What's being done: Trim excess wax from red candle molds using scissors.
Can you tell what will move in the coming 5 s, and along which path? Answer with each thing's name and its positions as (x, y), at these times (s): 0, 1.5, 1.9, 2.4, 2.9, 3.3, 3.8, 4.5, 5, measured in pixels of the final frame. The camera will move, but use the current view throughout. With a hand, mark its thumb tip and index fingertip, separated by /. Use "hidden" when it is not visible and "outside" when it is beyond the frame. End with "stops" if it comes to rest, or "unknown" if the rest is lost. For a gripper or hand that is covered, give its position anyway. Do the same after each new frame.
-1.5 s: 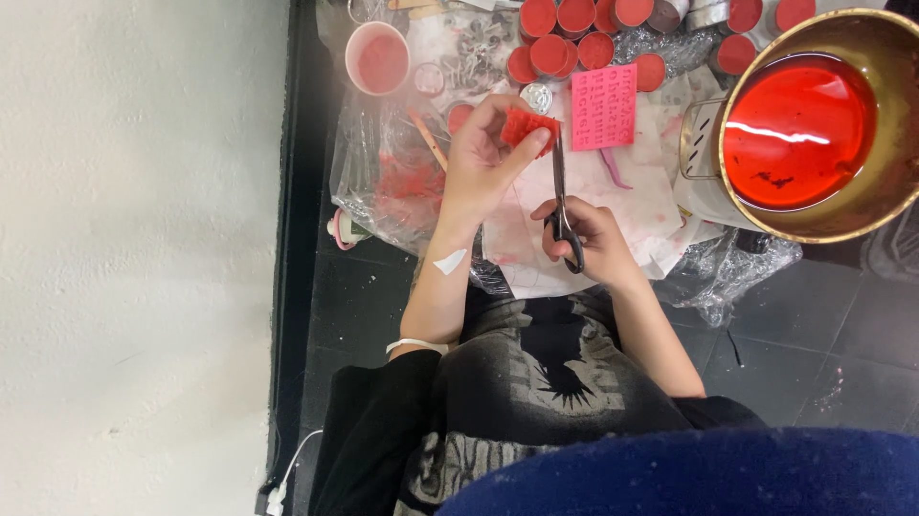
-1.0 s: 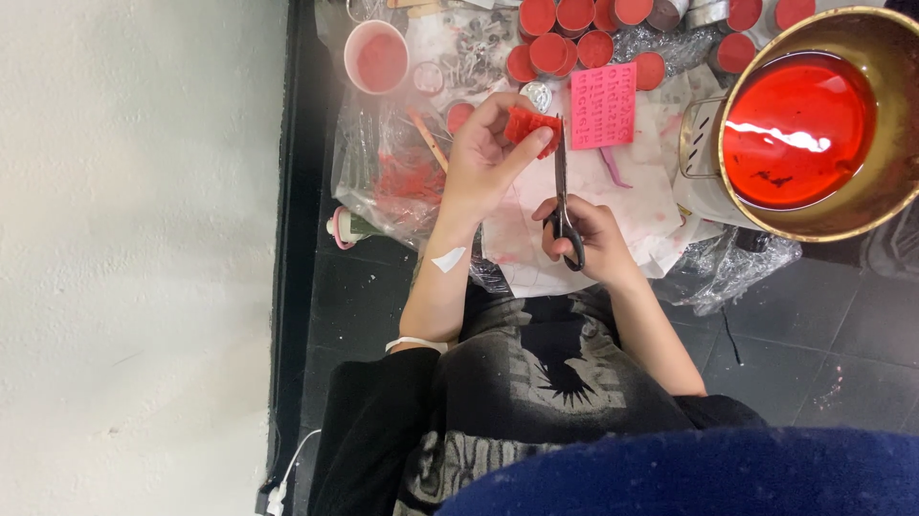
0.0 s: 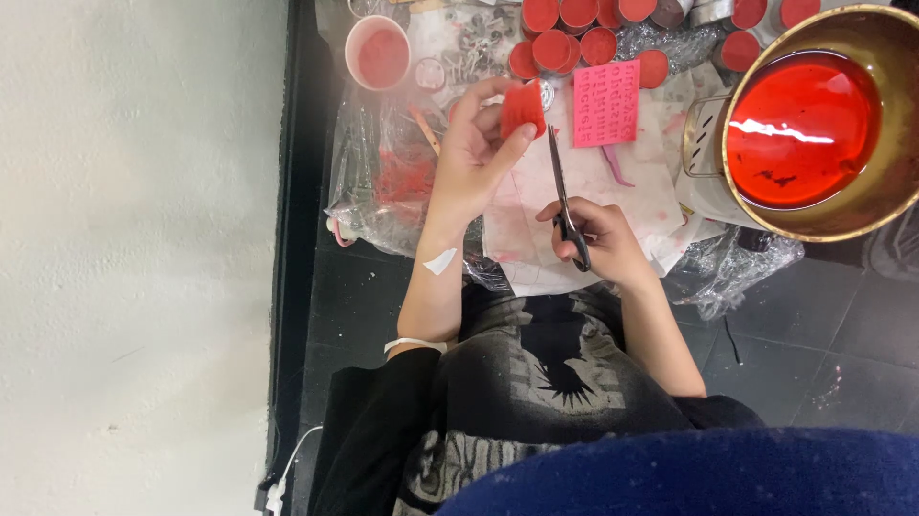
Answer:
red wax sheet: (523, 110) (529, 124) (529, 125) (533, 134) (556, 133) (570, 141) (570, 148) (566, 142) (550, 137)
left hand: (527, 131)/(516, 87) (524, 134)/(531, 113) (526, 135)/(535, 115) (530, 143)/(540, 124) (529, 149)/(521, 96) (537, 151)/(540, 131) (533, 152)/(544, 135) (541, 151)/(535, 110) (410, 80)/(392, 65)
right hand: (554, 255)/(545, 221) (555, 265)/(544, 227) (556, 266)/(544, 231) (557, 266)/(546, 232) (563, 264)/(556, 230) (572, 265)/(560, 230) (566, 263)/(560, 230) (555, 249)/(562, 220) (555, 233)/(563, 211)

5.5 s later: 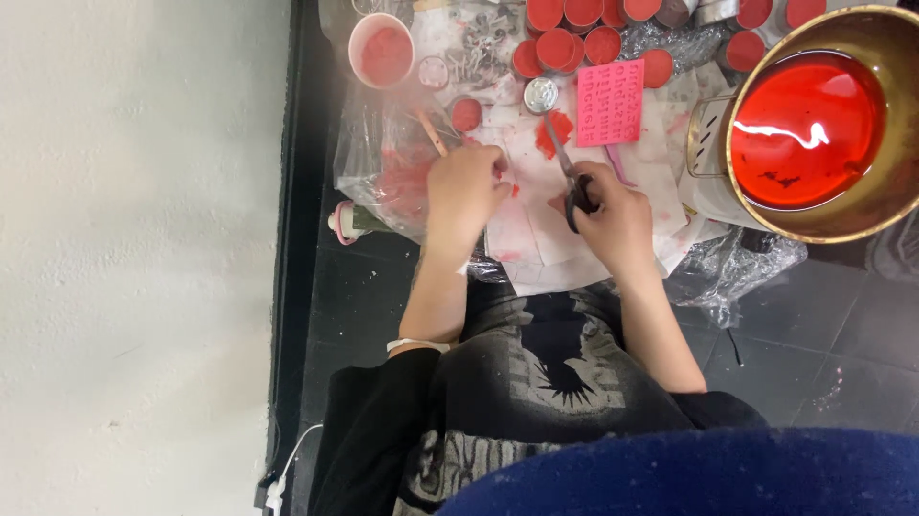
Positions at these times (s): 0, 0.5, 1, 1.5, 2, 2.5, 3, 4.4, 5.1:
black-handled scissors: (567, 171) (561, 157) (566, 146) (576, 164) (577, 148) (583, 140) (589, 163) (552, 194) (558, 204)
red wax sheet: (553, 133) (553, 133) (553, 133) (553, 133) (553, 133) (547, 131) (543, 121) (499, 126) (506, 139)
left hand: (505, 185)/(500, 171) (393, 82)/(380, 61) (522, 196)/(509, 180) (596, 121)/(582, 113) (531, 124)/(528, 103) (546, 152)/(533, 125) (540, 146)/(528, 128) (510, 130)/(508, 93) (514, 142)/(511, 100)
right hand: (557, 202)/(570, 173) (572, 198)/(583, 156) (577, 193)/(590, 155) (577, 192)/(593, 159) (580, 189)/(598, 151) (584, 188)/(603, 151) (554, 206)/(563, 168) (550, 247)/(556, 202) (565, 248)/(570, 205)

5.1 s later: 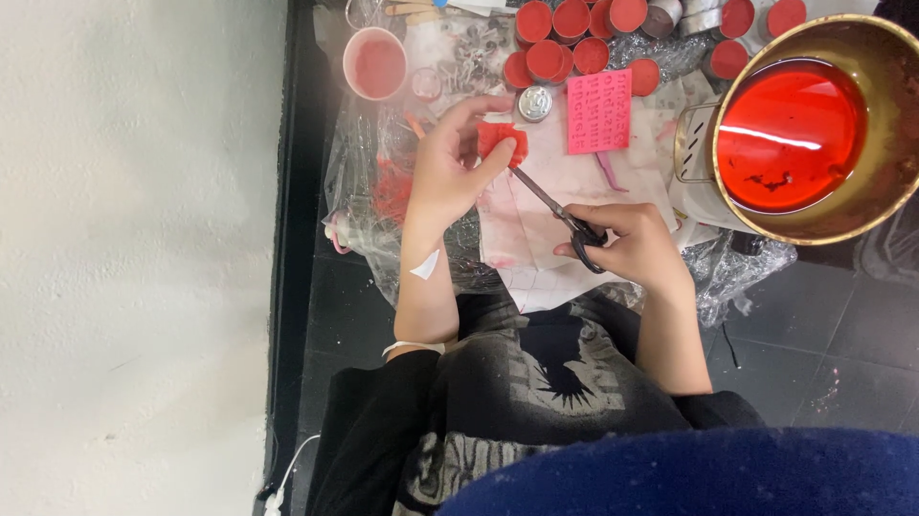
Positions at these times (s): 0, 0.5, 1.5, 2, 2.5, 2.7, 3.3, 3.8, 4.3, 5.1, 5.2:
black-handled scissors: (554, 208) (557, 210) (554, 206) (562, 205) (567, 206) (565, 205) (562, 202) (563, 200) (569, 186) (562, 158) (550, 138)
red wax sheet: (503, 143) (502, 145) (508, 140) (524, 150) (532, 153) (532, 155) (528, 161) (527, 162) (511, 148) (521, 153) (517, 153)
left hand: (511, 147)/(507, 106) (508, 144)/(497, 107) (513, 142)/(497, 113) (525, 146)/(527, 124) (528, 147)/(528, 131) (527, 152)/(527, 136) (523, 142)/(529, 136) (523, 144)/(531, 136) (508, 127)/(515, 118) (518, 139)/(508, 115) (516, 138)/(506, 114)
right hand: (561, 251)/(566, 209) (560, 254)/(565, 212) (546, 254)/(545, 200) (551, 254)/(549, 200) (553, 251)/(553, 197) (551, 249)/(557, 197) (546, 248)/(557, 196) (551, 240)/(560, 194) (572, 227)/(578, 176) (580, 167)/(571, 147) (573, 149)/(568, 130)

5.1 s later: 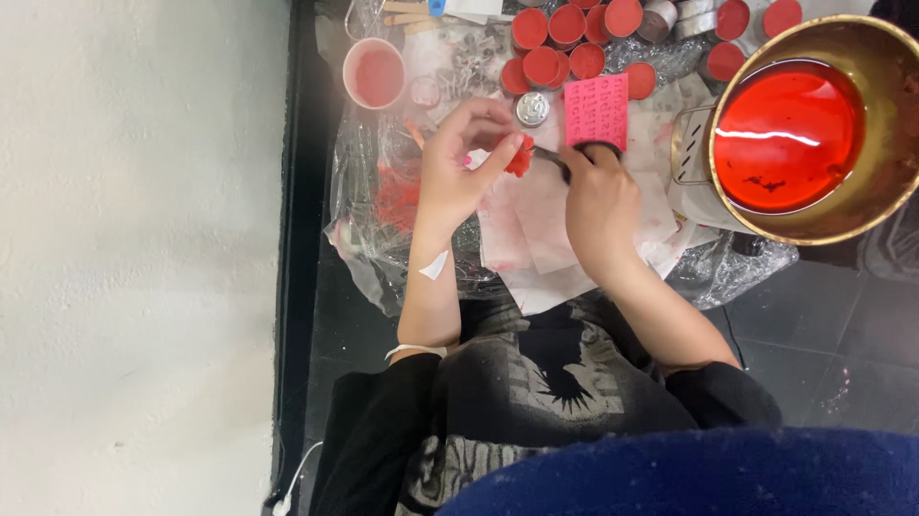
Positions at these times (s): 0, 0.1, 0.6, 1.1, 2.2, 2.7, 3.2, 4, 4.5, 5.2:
black-handled scissors: (559, 159) (547, 139) (556, 124) (556, 124) (556, 124) (556, 124) (568, 120) (577, 122) (547, 181) (544, 182)
red wax sheet: (518, 155) (514, 155) (527, 158) (528, 161) (506, 162) (537, 152) (544, 150) (547, 149) (520, 112) (529, 118)
left hand: (514, 140)/(504, 117) (513, 140)/(502, 117) (523, 142)/(515, 114) (533, 151)/(529, 128) (519, 158)/(519, 136) (540, 165)/(545, 147) (406, 100)/(401, 88) (545, 168)/(545, 137) (510, 124)/(505, 106) (526, 136)/(521, 117)
right hand: (578, 168)/(568, 149) (571, 150)/(565, 131) (546, 157)/(548, 142) (547, 163)/(549, 157) (551, 164)/(552, 161) (551, 166)/(553, 161) (574, 167)/(568, 133) (568, 162)/(600, 116) (540, 222)/(525, 200) (535, 231)/(523, 211)

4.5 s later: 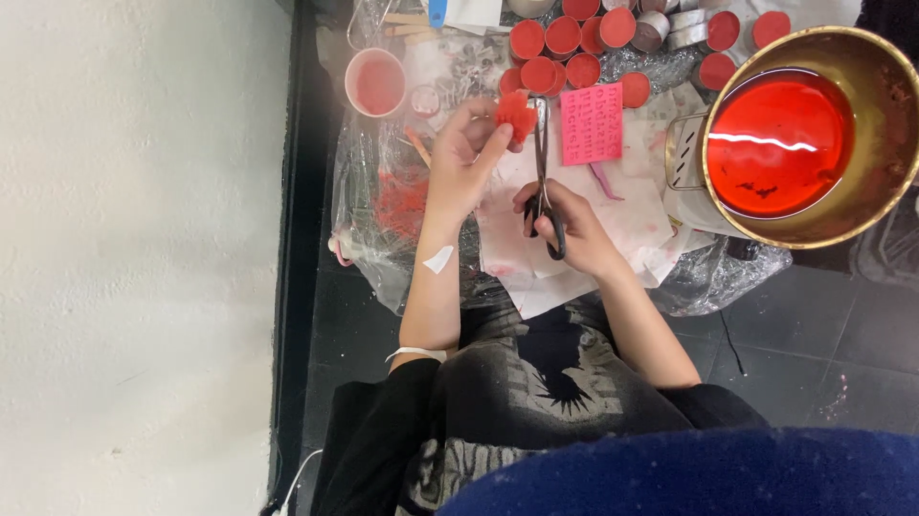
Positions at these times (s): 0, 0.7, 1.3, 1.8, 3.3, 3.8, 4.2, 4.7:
black-handled scissors: (543, 183) (540, 185) (538, 190) (537, 195) (539, 204) (540, 206) (550, 201) (553, 206)
red wax sheet: (515, 116) (524, 122) (518, 121) (508, 116) (518, 126) (523, 134) (537, 126) (543, 139)
left hand: (506, 128)/(501, 110) (522, 140)/(517, 122) (514, 135)/(509, 117) (500, 127)/(500, 106) (504, 133)/(498, 104) (509, 134)/(508, 106) (522, 150)/(503, 110) (518, 152)/(522, 120)
right hand: (536, 225)/(522, 204) (532, 233)/(520, 214) (528, 240)/(526, 220) (521, 240)/(521, 221) (528, 258)/(529, 225) (531, 257)/(529, 223) (535, 251)/(538, 222) (545, 262)/(536, 223)

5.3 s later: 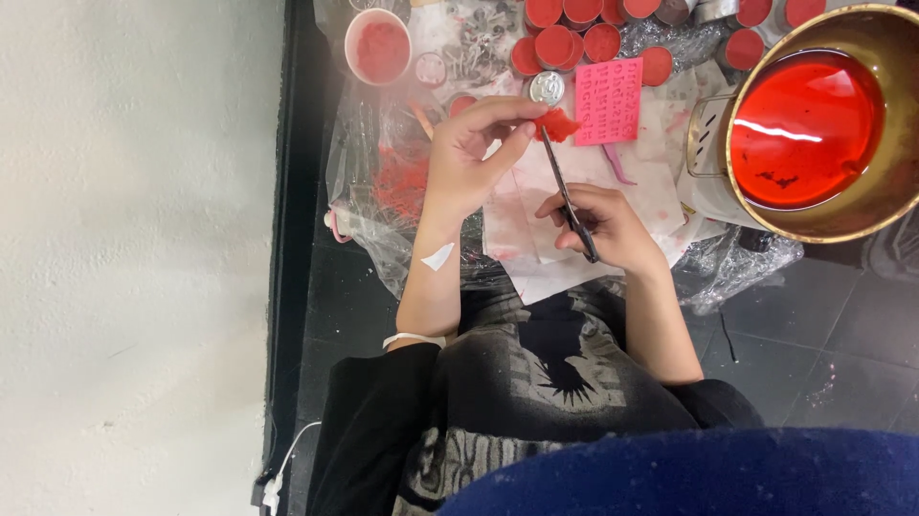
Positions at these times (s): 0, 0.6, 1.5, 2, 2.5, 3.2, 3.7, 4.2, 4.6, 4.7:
black-handled scissors: (566, 196) (567, 198) (573, 201) (579, 192) (589, 170) (582, 169) (560, 135) (595, 165) (587, 168) (582, 171)
red wax sheet: (556, 125) (554, 135) (564, 137) (498, 214) (498, 214) (498, 214) (498, 214) (498, 214) (501, 213) (517, 154)
left hand: (529, 133)/(537, 106) (526, 136)/(538, 115) (533, 145)/(532, 126) (432, 78)/(421, 59) (493, 106)/(497, 92) (529, 150)/(538, 137) (723, 149)/(721, 119) (506, 182)/(488, 157) (497, 189)/(491, 161) (524, 161)/(520, 130)
right hand: (555, 251)/(547, 214) (552, 249)/(552, 217) (563, 252)/(560, 222) (560, 235)/(570, 210) (569, 207)/(594, 181) (564, 204)/(594, 166) (578, 206)/(588, 181) (573, 201)/(583, 173) (565, 206)/(567, 183) (560, 201)/(567, 195)

